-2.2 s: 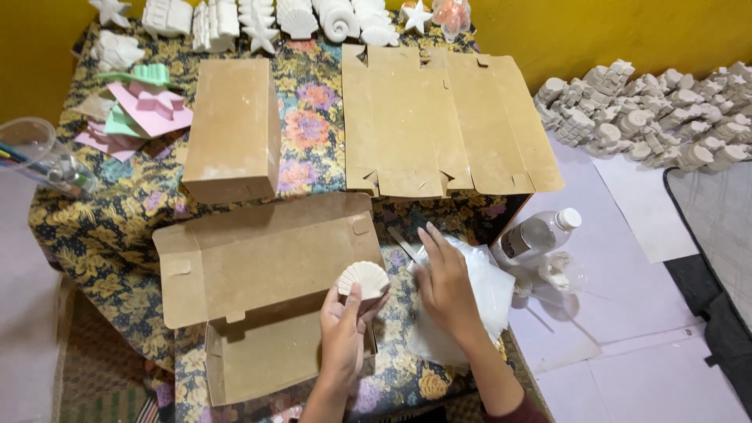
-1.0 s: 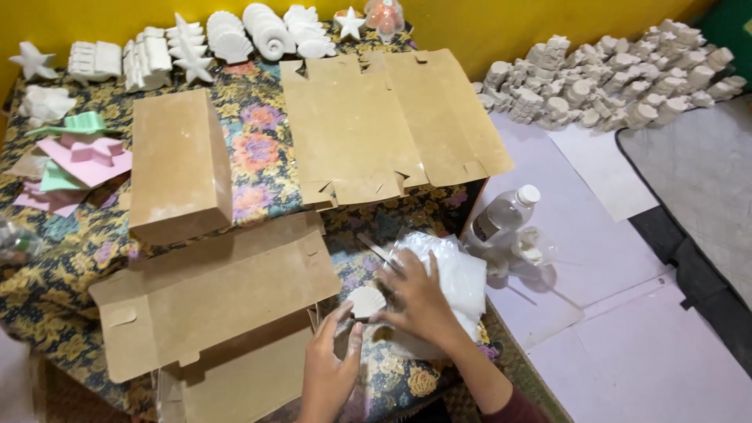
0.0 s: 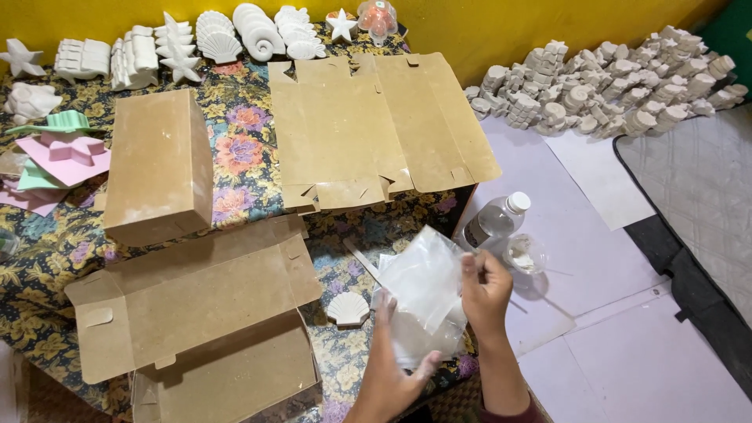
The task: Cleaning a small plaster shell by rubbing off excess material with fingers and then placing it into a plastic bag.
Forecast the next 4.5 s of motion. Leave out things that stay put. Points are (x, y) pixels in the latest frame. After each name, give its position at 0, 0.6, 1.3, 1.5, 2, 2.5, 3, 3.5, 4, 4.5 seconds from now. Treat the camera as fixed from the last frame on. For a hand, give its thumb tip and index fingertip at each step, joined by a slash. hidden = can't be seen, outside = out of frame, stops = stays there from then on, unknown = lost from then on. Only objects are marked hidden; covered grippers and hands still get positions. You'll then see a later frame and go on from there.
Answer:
small clear plastic bag: (423, 280) (394, 315) (381, 310) (368, 297) (332, 301) (331, 296) (344, 309) (330, 310) (332, 317) (360, 284)
left hand: (445, 350)/(379, 291) (351, 309)/(358, 309) (341, 322)/(336, 338) (378, 338)/(364, 337) (391, 364)/(382, 350) (371, 323)/(368, 321) (393, 337)/(391, 326) (384, 337)/(376, 310) (379, 352)/(375, 322) (404, 354)/(397, 326)
right hand: (468, 259)/(474, 284) (416, 311)/(449, 311) (439, 282)/(438, 291) (422, 325)/(421, 295) (380, 320)/(368, 323) (404, 328)/(414, 326) (411, 318)/(408, 297) (409, 322)/(414, 313) (397, 327)/(387, 324) (396, 324)/(409, 285)

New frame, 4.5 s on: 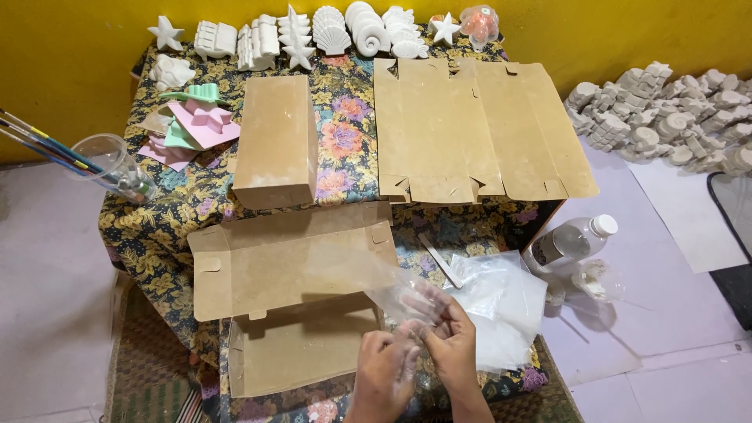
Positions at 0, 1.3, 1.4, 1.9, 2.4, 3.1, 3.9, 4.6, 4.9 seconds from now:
white plaster scallop shell: hidden (423, 317) (423, 320) (422, 305) (388, 318) (397, 322) (407, 311) (396, 310) (397, 310)
small clear plastic bag: (374, 282) (321, 299) (331, 304) (363, 314) (360, 321) (365, 306) (371, 314) (386, 312) (379, 313)
left hand: (416, 353)/(409, 325) (347, 307)/(345, 303) (351, 311)/(335, 320) (386, 325)/(375, 324) (366, 322)/(395, 312) (393, 327)/(371, 305) (370, 320)/(390, 291) (407, 322)/(393, 305) (398, 325)/(384, 307)
right hand: (408, 323)/(423, 285) (426, 326)/(429, 301) (424, 323)/(435, 291) (438, 313)/(452, 288) (405, 327)/(425, 279) (424, 298)/(423, 299) (432, 298)/(422, 296) (435, 280)/(432, 280) (431, 305)/(422, 279)

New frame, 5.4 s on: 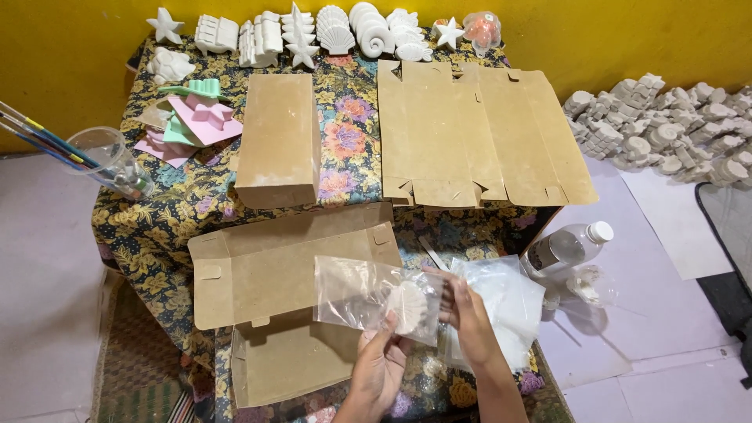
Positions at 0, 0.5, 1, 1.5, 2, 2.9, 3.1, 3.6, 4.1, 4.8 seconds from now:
white plaster scallop shell: (405, 307) (413, 301) (404, 311) (391, 307) (384, 296) (388, 329) (381, 325) (389, 326) (401, 304) (385, 318)
small clear plastic bag: (378, 298) (391, 308) (389, 312) (401, 305) (418, 315) (421, 330) (410, 323) (409, 334) (407, 316) (414, 314)
left hand: (393, 317)/(391, 301) (378, 308)/(399, 298) (394, 325)/(410, 321) (397, 329)/(396, 322) (357, 304)/(384, 306) (372, 313)/(382, 299) (354, 311)/(363, 296) (380, 322)/(398, 310) (375, 315)/(380, 293) (378, 331)/(374, 310)
right hand: (459, 282)/(427, 272) (432, 281)/(426, 289) (459, 279)/(449, 262) (443, 292)/(439, 295) (471, 328)/(461, 330) (437, 337)/(429, 322) (421, 331)/(423, 333) (385, 352)/(387, 333) (422, 317)/(412, 322) (463, 316)/(452, 282)

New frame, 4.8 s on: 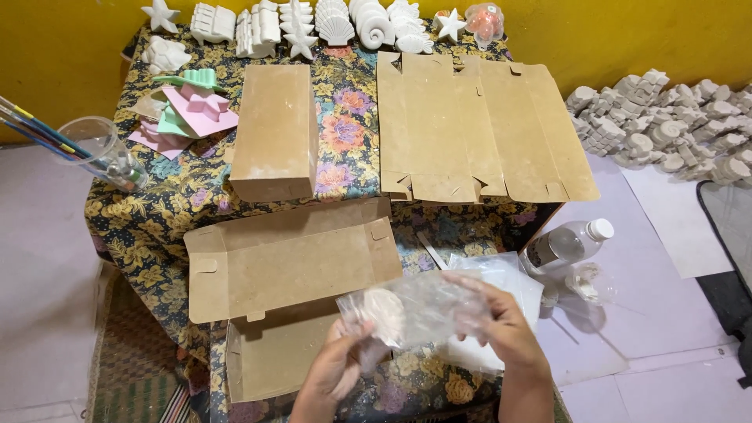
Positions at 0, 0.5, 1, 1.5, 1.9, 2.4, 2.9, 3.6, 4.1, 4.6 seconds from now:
white plaster scallop shell: (382, 315) (395, 327) (431, 306) (447, 300) (458, 295) (446, 293) (440, 286) (438, 299) (441, 297) (444, 297)
small clear plastic bag: (411, 311) (440, 292) (439, 303) (463, 291) (468, 269) (452, 274) (439, 275) (438, 299) (441, 296) (444, 296)
left hand: (375, 328)/(371, 306) (417, 330)/(410, 319) (426, 289)/(422, 282) (484, 281)/(467, 285) (456, 308)/(434, 263) (423, 291)/(413, 287) (416, 302)/(420, 292) (416, 309)/(424, 305) (418, 290)/(423, 288) (423, 311)/(432, 285)
right hand: (460, 314)/(450, 280) (432, 316)/(424, 318) (445, 309)/(428, 318) (457, 310)/(444, 330) (478, 291)/(459, 280) (467, 290)/(483, 265) (457, 305)/(460, 272) (458, 307)/(450, 298) (462, 291)/(465, 276) (462, 288)/(452, 280)

